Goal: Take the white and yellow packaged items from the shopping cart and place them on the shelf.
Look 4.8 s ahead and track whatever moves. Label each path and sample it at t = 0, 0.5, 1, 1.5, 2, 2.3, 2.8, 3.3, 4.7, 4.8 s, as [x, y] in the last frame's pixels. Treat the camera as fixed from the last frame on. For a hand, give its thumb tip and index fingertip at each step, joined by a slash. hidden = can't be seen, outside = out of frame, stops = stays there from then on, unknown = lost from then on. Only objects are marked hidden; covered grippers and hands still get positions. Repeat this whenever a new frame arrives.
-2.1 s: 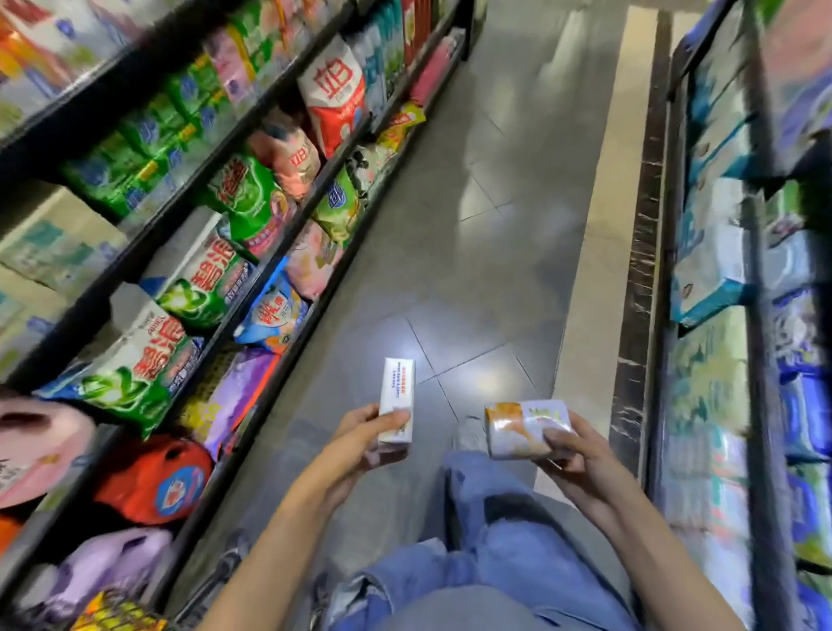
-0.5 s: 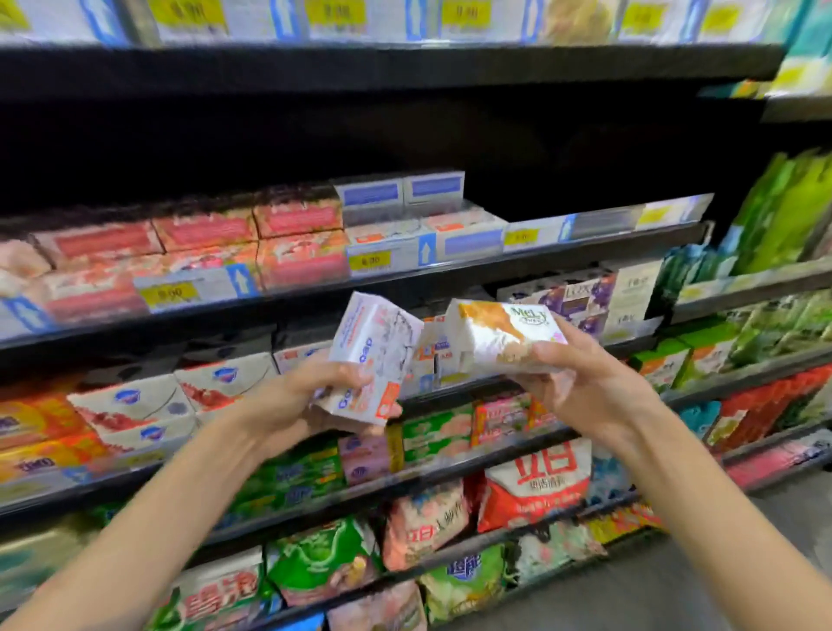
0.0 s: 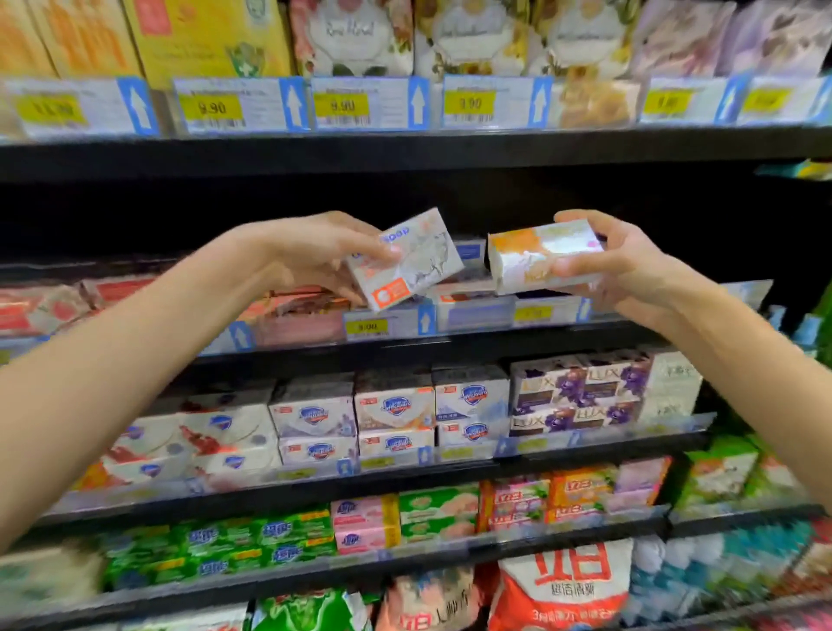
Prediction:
white goat soap box: [406, 259] [398, 255] [390, 266] [391, 266] [399, 270] [399, 270] hidden hidden hidden hidden
white and yellow Mely soap pack: [545, 256] [557, 269] [543, 288] [540, 291] [544, 298] [544, 298] hidden hidden hidden hidden
left hand: [397, 258]/[405, 265] [403, 240]/[406, 231] [399, 250]/[389, 240] [396, 269]/[393, 251] [427, 282]/[417, 222] [450, 430]/[438, 371] outside outside unknown
right hand: [547, 278]/[547, 220] [555, 291]/[548, 249] [553, 300]/[544, 284] [552, 293]/[543, 291] [512, 287]/[517, 249] [473, 424]/[470, 380] outside outside unknown

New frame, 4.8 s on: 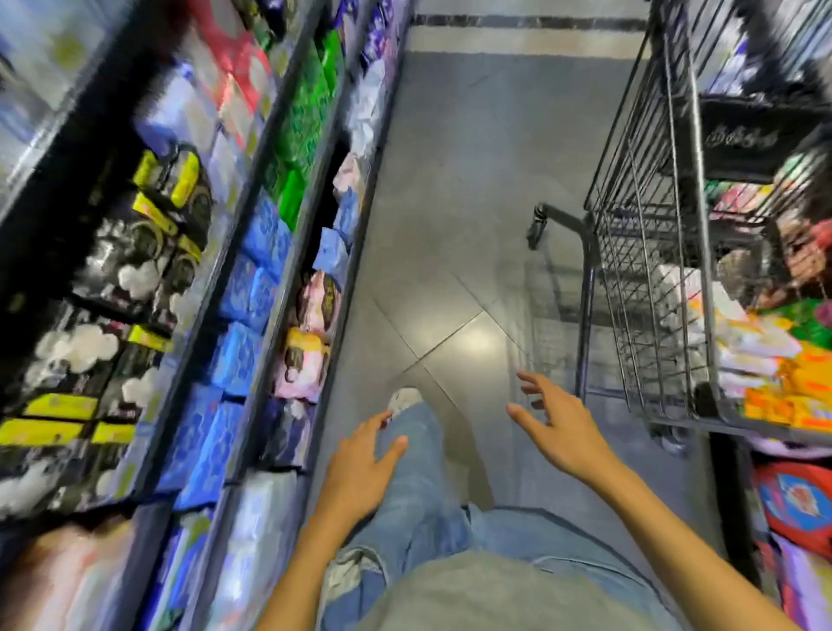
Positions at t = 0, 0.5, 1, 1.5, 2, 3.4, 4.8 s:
white goat soap box: hidden hidden [684, 279] [684, 279] [684, 279] [673, 266] [788, 159]
white and yellow Mely soap pack: hidden hidden hidden hidden hidden [727, 317] [777, 228]
left hand: [401, 433]/[390, 409] [504, 191]/[510, 180] [725, 79]/[734, 90] [800, 177]/[792, 186] [697, 277]/[680, 271] [678, 266]/[668, 257] [782, 156]/[779, 162]
right hand: [509, 403]/[516, 368] [562, 274]/[583, 265] [746, 155]/[769, 160] [781, 261]/[798, 277] [750, 324]/[752, 357] [725, 306]/[742, 338] [771, 205]/[785, 240]

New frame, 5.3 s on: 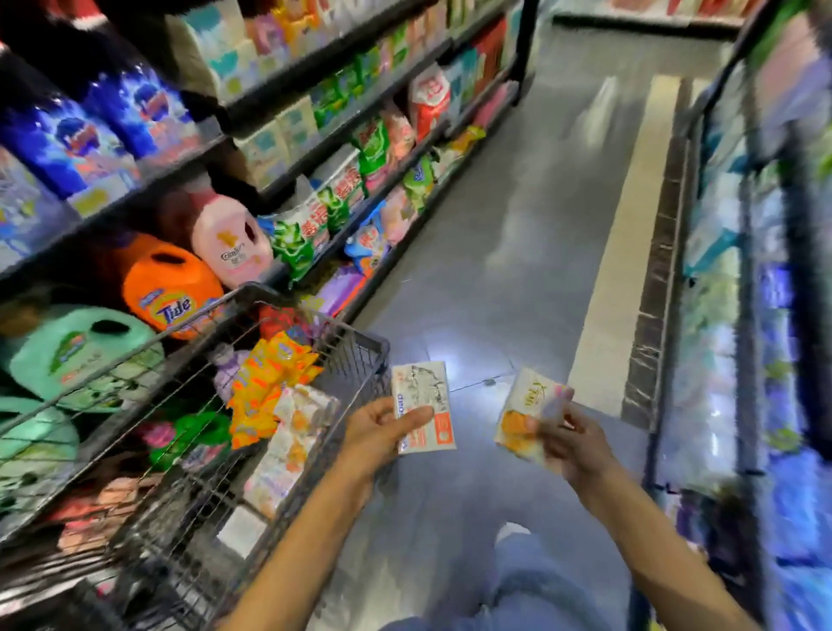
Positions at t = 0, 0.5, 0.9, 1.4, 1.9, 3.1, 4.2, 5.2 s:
white goat soap box: [422, 407] [538, 319] [521, 227] [528, 131] [496, 89] outside outside outside
white and yellow Mely soap pack: [532, 415] [643, 316] [595, 220] [582, 153] [525, 74] outside outside outside
left hand: [427, 418]/[424, 409] [546, 323]/[540, 323] [528, 228]/[524, 234] [532, 131]/[529, 137] [501, 86]/[496, 92] outside outside outside
right hand: [514, 421]/[526, 407] [634, 312]/[628, 305] [591, 222]/[590, 216] [579, 151]/[578, 151] [524, 66]/[521, 76] outside outside outside

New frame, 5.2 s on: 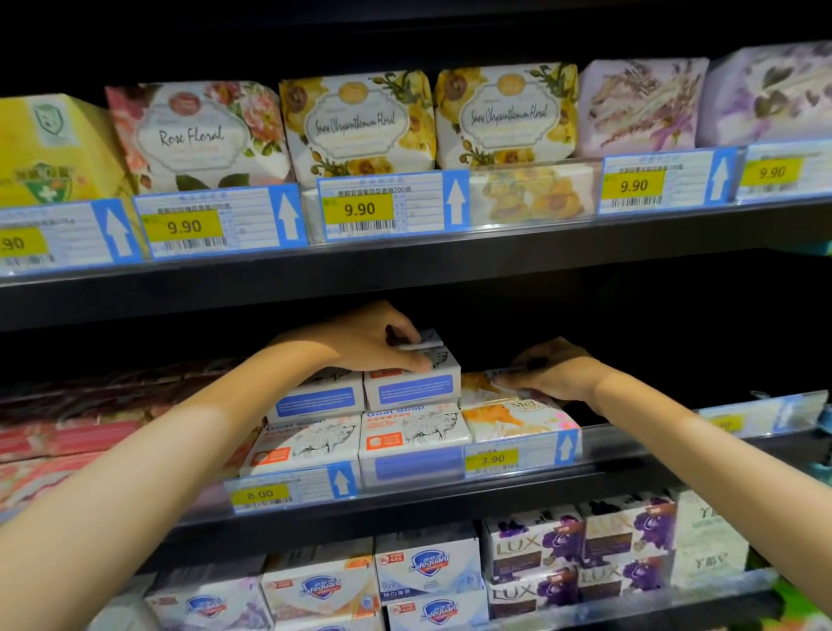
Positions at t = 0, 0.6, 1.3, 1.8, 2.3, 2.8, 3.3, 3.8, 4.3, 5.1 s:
white goat soap box: [412, 373] [417, 374] [403, 434] hidden hidden hidden hidden hidden hidden hidden
white and yellow Mely soap pack: [497, 385] [489, 385] [485, 441] hidden hidden hidden hidden hidden hidden hidden
left hand: [428, 362]/[424, 338] [432, 389]/[419, 342] outside outside unknown
right hand: [489, 382]/[502, 371] [487, 375]/[505, 367] outside outside unknown

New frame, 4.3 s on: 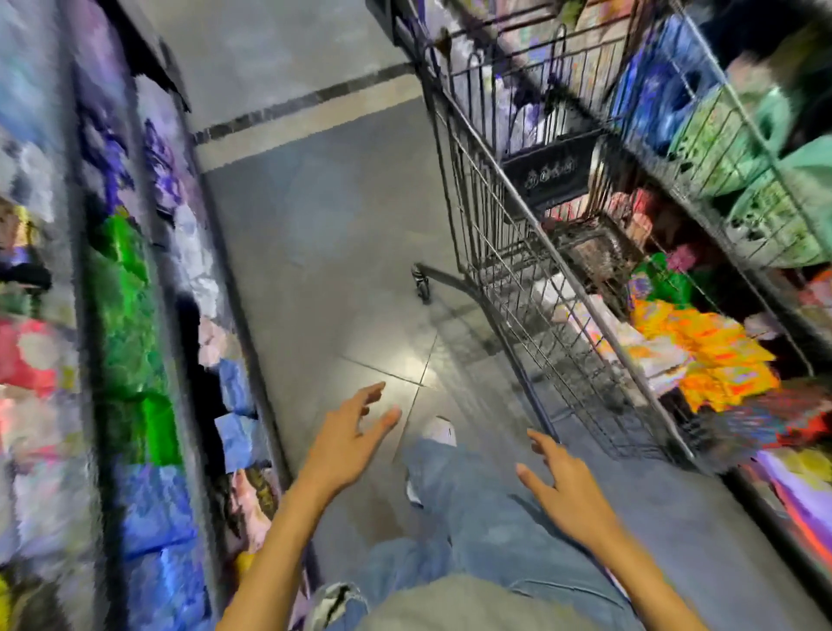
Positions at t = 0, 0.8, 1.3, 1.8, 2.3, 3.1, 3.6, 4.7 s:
white goat soap box: [553, 290] [553, 290] [553, 290] [557, 292] [556, 293] [623, 203] [669, 299] outside
white and yellow Mely soap pack: hidden [582, 304] [582, 304] [573, 314] [584, 306] [670, 275] [570, 408] outside
left hand: [394, 411]/[385, 383] [588, 146]/[589, 152] [578, 257]/[567, 254] [571, 297]/[545, 285] [564, 300]/[549, 290] [621, 211]/[624, 206] [661, 299]/[666, 307] outside
right hand: [515, 466]/[524, 429] [609, 224]/[630, 223] [594, 282]/[618, 287] [570, 297]/[592, 304] [573, 297]/[597, 295] [663, 245]/[682, 274] [602, 375]/[594, 428] outside

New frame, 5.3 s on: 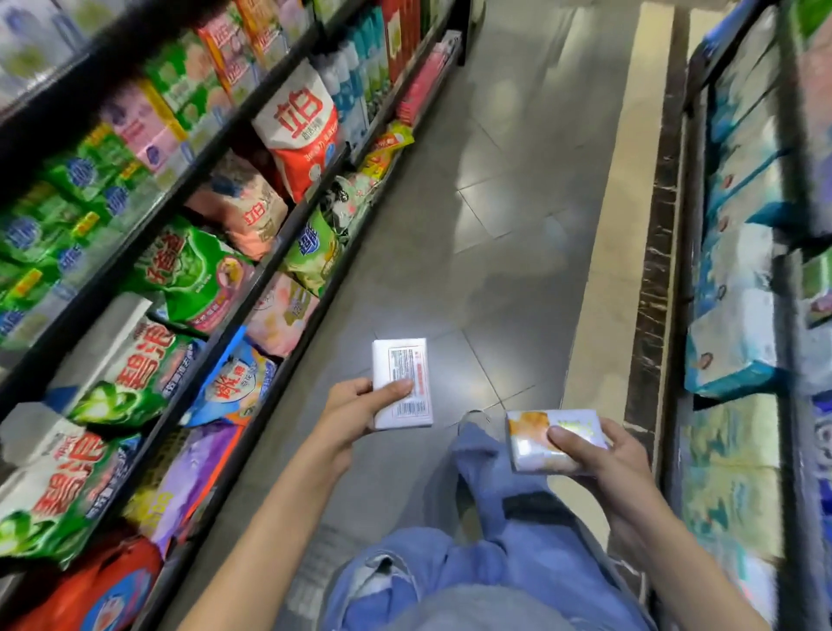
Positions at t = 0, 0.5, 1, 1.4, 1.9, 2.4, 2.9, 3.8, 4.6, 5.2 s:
white goat soap box: [402, 383] [376, 271] [253, 122] outside outside outside outside outside stops
white and yellow Mely soap pack: [555, 440] [480, 213] [324, 68] outside outside outside outside outside outside outside
left hand: [410, 384]/[409, 382] [385, 268]/[383, 269] [264, 112]/[260, 129] outside outside outside outside outside outside outside
right hand: [547, 434]/[557, 419] [474, 209]/[472, 200] [315, 51]/[315, 69] outside outside outside outside outside outside outside

